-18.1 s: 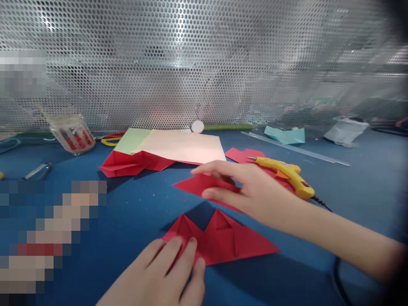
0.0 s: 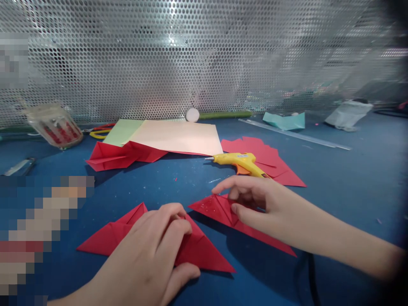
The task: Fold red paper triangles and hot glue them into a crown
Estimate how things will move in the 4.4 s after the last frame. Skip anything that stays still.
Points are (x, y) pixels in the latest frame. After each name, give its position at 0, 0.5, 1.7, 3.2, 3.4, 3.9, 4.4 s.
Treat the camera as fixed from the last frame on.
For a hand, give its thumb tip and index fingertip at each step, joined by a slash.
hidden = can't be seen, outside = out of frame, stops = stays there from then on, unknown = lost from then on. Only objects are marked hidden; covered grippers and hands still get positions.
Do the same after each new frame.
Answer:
red paper crown strip: (158, 240) (158, 241) (152, 250) (149, 232) (149, 232) (150, 230) (148, 226)
folded red paper triangle: (236, 216) (230, 218) (226, 225) (225, 244) (226, 244) (227, 246) (222, 238)
left hand: (199, 254)/(189, 232) (204, 267)/(188, 235) (202, 272)/(185, 239) (201, 261)/(185, 225) (200, 260)/(184, 224) (200, 258)/(184, 223) (199, 258)/(187, 227)
right hand: (235, 213)/(212, 198) (235, 221)/(209, 207) (235, 225)/(204, 214) (230, 236)/(193, 228) (230, 237)/(193, 230) (232, 239)/(196, 232) (221, 260)/(196, 256)

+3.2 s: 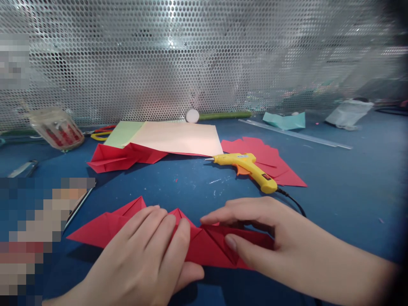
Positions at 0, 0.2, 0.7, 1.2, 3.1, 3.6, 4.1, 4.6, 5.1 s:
yellow hot glue gun: (247, 165) (247, 165) (247, 165) (247, 165) (247, 165) (247, 165) (247, 165) (247, 165) (245, 156)
red paper crown strip: (150, 233) (150, 233) (152, 231) (149, 226) (148, 252) (139, 267) (155, 255) (169, 244) (161, 245)
folded red paper triangle: (226, 245) (227, 245) (227, 246) (222, 238) hidden (221, 209) (219, 209) (217, 203) (223, 203)
left hand: (201, 262)/(186, 226) (200, 260)/(185, 225) (200, 259)/(185, 224) (199, 258)/(188, 228) (185, 285)/(186, 275) (186, 278)/(196, 267) unknown
right hand: (231, 237)/(193, 229) (231, 238)/(194, 231) (232, 240)/(197, 233) (222, 261)/(197, 256) unknown

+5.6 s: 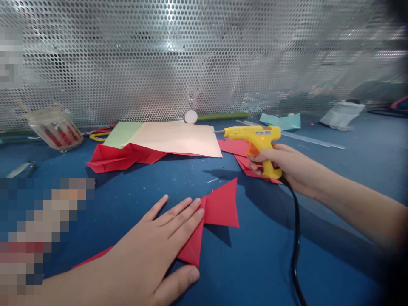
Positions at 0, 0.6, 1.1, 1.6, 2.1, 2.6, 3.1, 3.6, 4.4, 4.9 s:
yellow hot glue gun: (260, 143) (247, 154) (241, 165) (241, 159) (269, 168) (254, 190) (250, 209) (252, 211) (251, 211) (248, 207)
red paper crown strip: (166, 243) (167, 243) (166, 244) (165, 244) (167, 228) stops
folded red paper triangle: (221, 205) (222, 206) (221, 211) (219, 208) (208, 192) stops
left hand: (198, 269)/(211, 217) (202, 267)/(210, 211) (200, 275)/(213, 226) (189, 249)/(196, 214) (170, 218)/(184, 194) (174, 213)/(184, 193) (176, 218)/(191, 199) (175, 217)/(189, 197) stops
right hand: (254, 154)/(257, 161) (234, 172)/(227, 166) (225, 182)/(223, 178) (225, 179)/(224, 176) (278, 205)/(268, 199) (244, 214)/(244, 210) (241, 219)/(251, 214) (240, 216)/(255, 213) (238, 210)/(251, 209) (242, 202)/(251, 205)

